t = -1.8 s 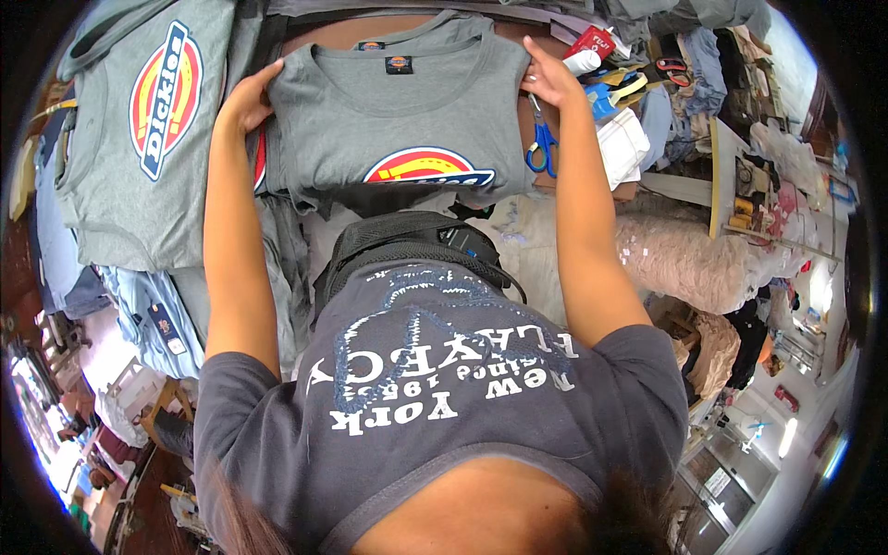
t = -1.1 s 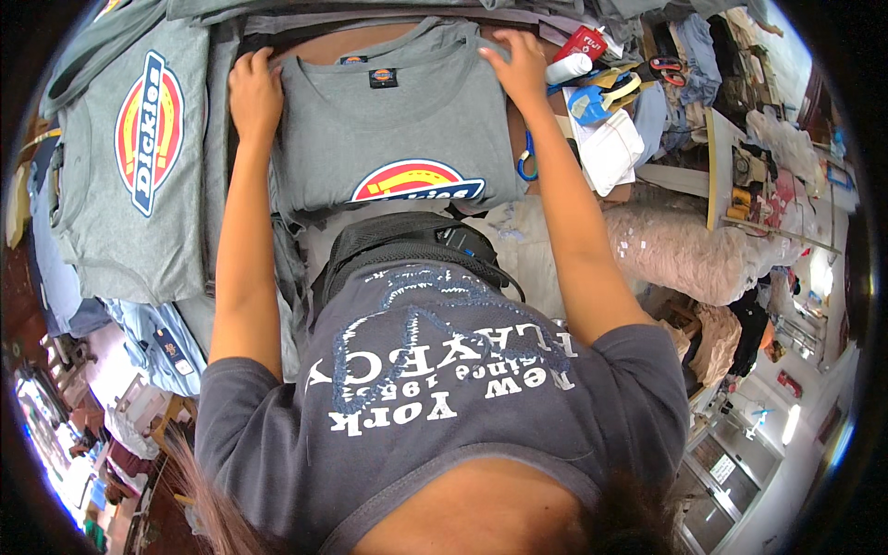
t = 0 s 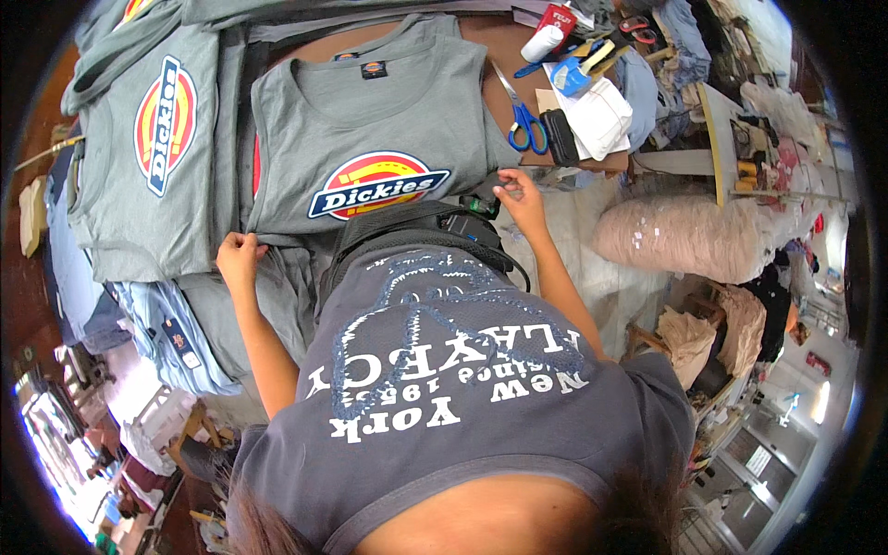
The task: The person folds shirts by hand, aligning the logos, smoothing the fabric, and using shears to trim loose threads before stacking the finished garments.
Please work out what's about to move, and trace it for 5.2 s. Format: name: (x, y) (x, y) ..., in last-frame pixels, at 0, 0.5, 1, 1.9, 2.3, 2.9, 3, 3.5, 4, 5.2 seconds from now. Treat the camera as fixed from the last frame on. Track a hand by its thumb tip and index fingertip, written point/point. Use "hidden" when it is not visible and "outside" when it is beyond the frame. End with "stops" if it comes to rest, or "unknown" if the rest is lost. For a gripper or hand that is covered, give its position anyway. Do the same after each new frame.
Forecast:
gray Dickies logo tank top: (375, 146) (392, 133) (411, 137) (422, 128) (407, 135) (401, 136) (399, 137) (395, 135) (394, 140) (397, 126)
left hand: (251, 237)/(253, 245) (393, 105)/(389, 89) (476, 55)/(478, 69) (456, 18)/(467, 31) (460, 52)/(456, 64) (308, 82)/(292, 79) (316, 82)/(296, 78) (313, 60)/(283, 64) (312, 58)/(292, 67) (303, 201)/(292, 204)
right hand: (498, 191)/(503, 174) (467, 201)/(477, 188) (451, 205)/(461, 194) (516, 203)/(526, 198) (470, 146)/(477, 122) (444, 65)/(450, 40) (447, 57)/(454, 38) (461, 48)/(461, 46) (459, 41)/(469, 36) (519, 130)/(520, 126)

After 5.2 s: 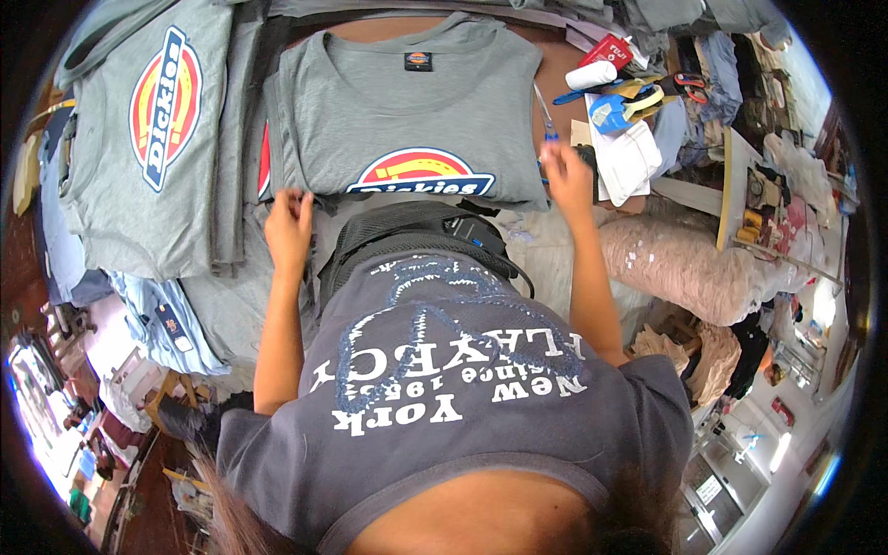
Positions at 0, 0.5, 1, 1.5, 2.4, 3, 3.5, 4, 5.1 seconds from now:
gray Dickies logo tank top: (419, 128) (414, 127) (414, 139) (416, 133) (415, 131) (413, 131) (431, 166) (413, 139) (419, 140)
left hand: (311, 197)/(299, 198) (314, 211)/(299, 229) (262, 218)/(249, 213) (310, 189)/(304, 172) (332, 42)/(321, 31) (324, 33)/(312, 34) (253, 148)/(218, 133) (331, 50)/(313, 41) (325, 78)/(309, 50)
right hand: (546, 156)/(547, 150) (533, 210)/(541, 198) (553, 209)/(562, 207) (526, 190)/(526, 178) (499, 57)/(510, 35) (505, 35)/(513, 28) (627, 158)/(627, 142) (492, 45)/(496, 35) (497, 69)/(511, 42)

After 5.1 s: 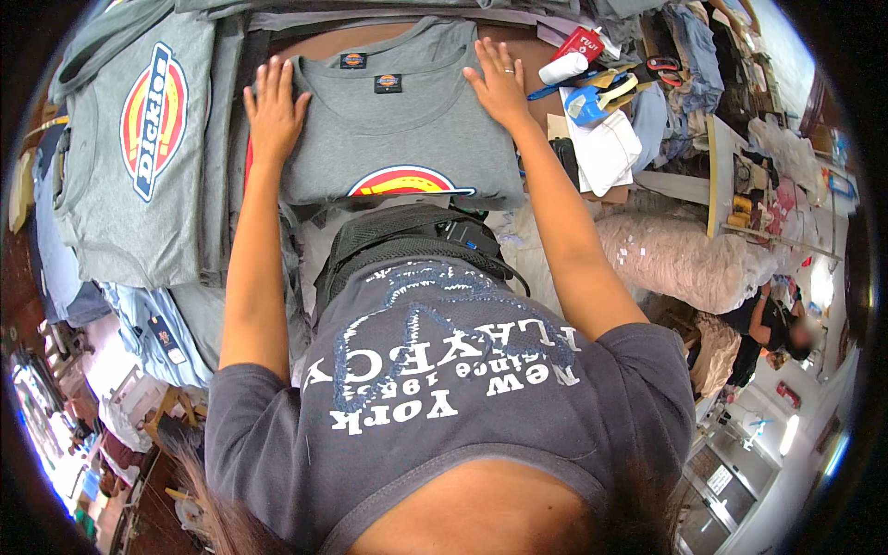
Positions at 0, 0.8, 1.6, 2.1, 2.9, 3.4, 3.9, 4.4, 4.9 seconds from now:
left hand: (304, 91)/(287, 64) (311, 207)/(297, 213) (261, 241)/(261, 253) (270, 225)/(259, 215) (313, 116)/(297, 86) (311, 86)/(294, 55) (280, 119)/(255, 109) (272, 90)/(294, 94) (239, 67)/(294, 64)
right hand: (469, 71)/(482, 43) (517, 208)/(521, 193) (525, 204)/(530, 196) (504, 194)/(514, 186) (431, 136)/(451, 105) (448, 69)/(476, 43) (486, 80)/(495, 69) (517, 46)/(480, 61) (531, 35)/(479, 47)

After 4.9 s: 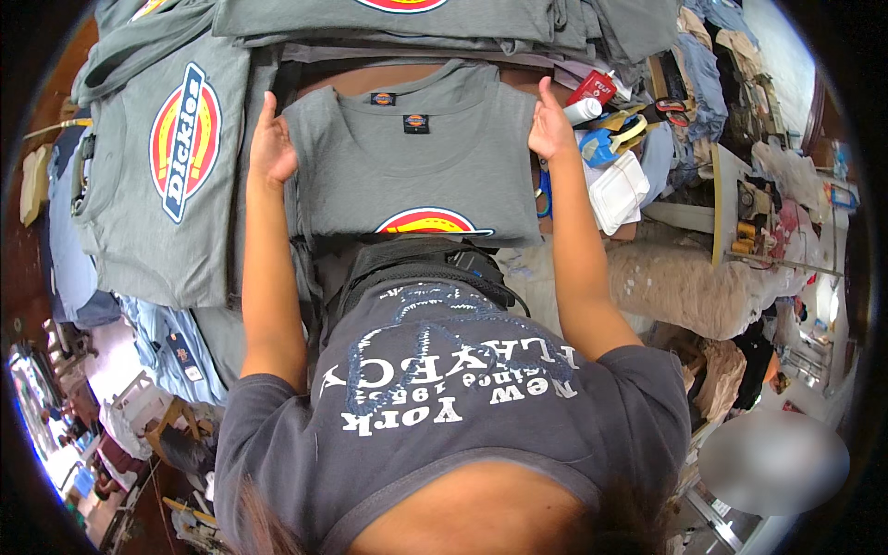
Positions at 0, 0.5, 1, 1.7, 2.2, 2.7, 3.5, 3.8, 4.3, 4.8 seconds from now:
gray Dickies logo tank top: (416, 183) (418, 181) (430, 198) (441, 214) (446, 267) (428, 209) (417, 175) (416, 182) (421, 177) (439, 345)
left hand: (273, 94)/(326, 95) (432, 259)/(426, 163) (464, 310)/(446, 194) (472, 314)/(457, 203) (26, 270)/(48, 196) unknown
right hand: (552, 79)/(502, 89) (464, 242)/(430, 226) (460, 263)/(449, 267) (468, 281)/(461, 270) (802, 247)/(788, 213) (795, 106)/(790, 86) (541, 260)/(537, 257) (553, 267)/(548, 267) (559, 284)/(561, 273) (672, 416)/(677, 410)

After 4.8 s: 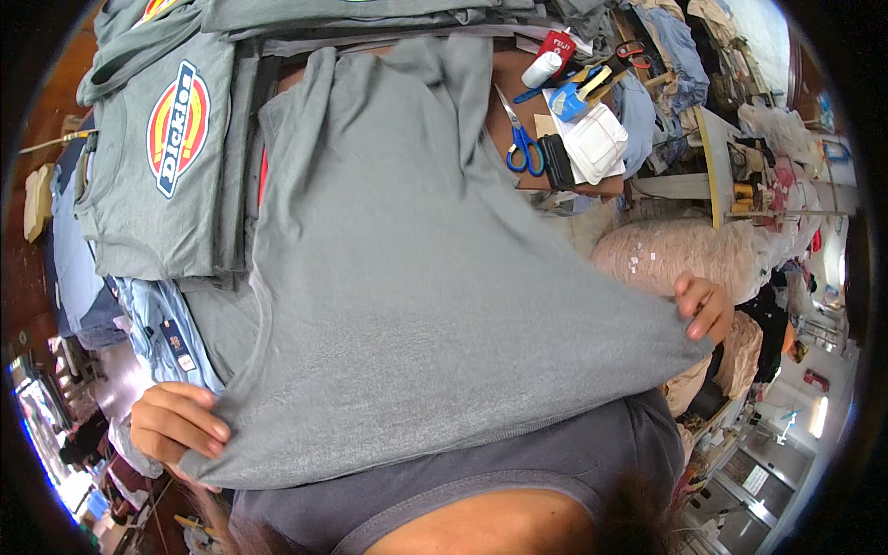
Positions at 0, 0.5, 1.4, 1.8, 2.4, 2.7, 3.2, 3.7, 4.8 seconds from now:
gray Dickies logo tank top: (409, 284) (392, 135) (310, 99) (273, 179) (152, 256) (42, 340) (138, 150) (151, 151) (151, 151)
gray tank top: (315, 154) (315, 154) (315, 154) (315, 154) (315, 154) (315, 154) (315, 154) (367, 138) (382, 142)
left hand: (207, 486)/(179, 450) (229, 110)/(273, 116) (125, 170)/(96, 147) (118, 228)/(83, 188) (66, 409)/(57, 397) unknown
right hand: (693, 355)/(698, 343) (555, 77)/(509, 94) (678, 40)/(666, 16) outside outside unknown

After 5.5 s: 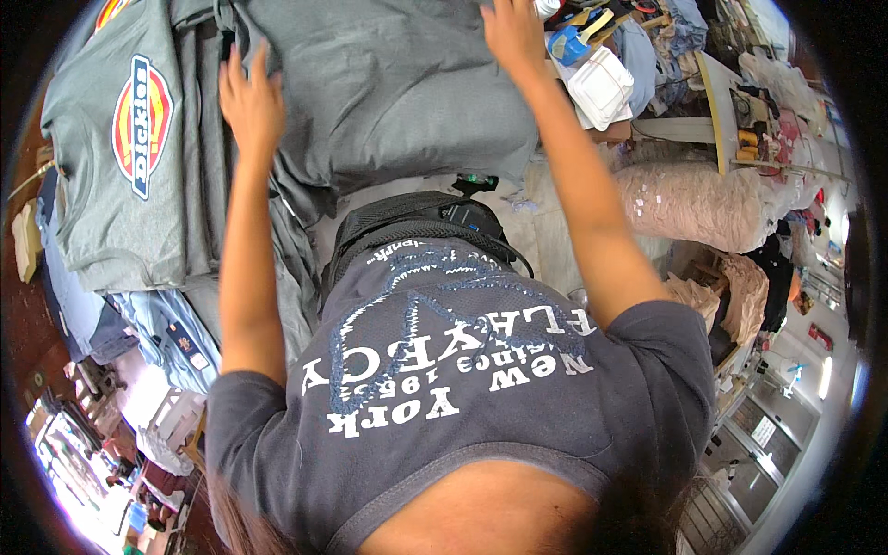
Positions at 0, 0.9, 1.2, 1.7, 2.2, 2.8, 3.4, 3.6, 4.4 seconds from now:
gray tank top: (395, 90) (377, 88) (375, 95) (378, 102) (375, 103) (373, 91) (365, 91) (375, 90) (381, 84)
left hand: (278, 74)/(267, 45) (248, 52)/(228, 42) (283, 171)/(273, 152) (258, 183)/(239, 169) (247, 198)/(236, 191) (233, 172)/(232, 164) (338, 144)/(339, 120) (355, 144)/(355, 117) (353, 137)/(351, 119)
right hand: (479, 12)/outside (494, 11)/(500, 8) (510, 138)/(505, 122) (548, 128)/(549, 116) (552, 128)/(547, 109) (560, 90)/(554, 78) (456, 105)/(451, 81) (428, 127)/(421, 102) (562, 84)/(561, 72)

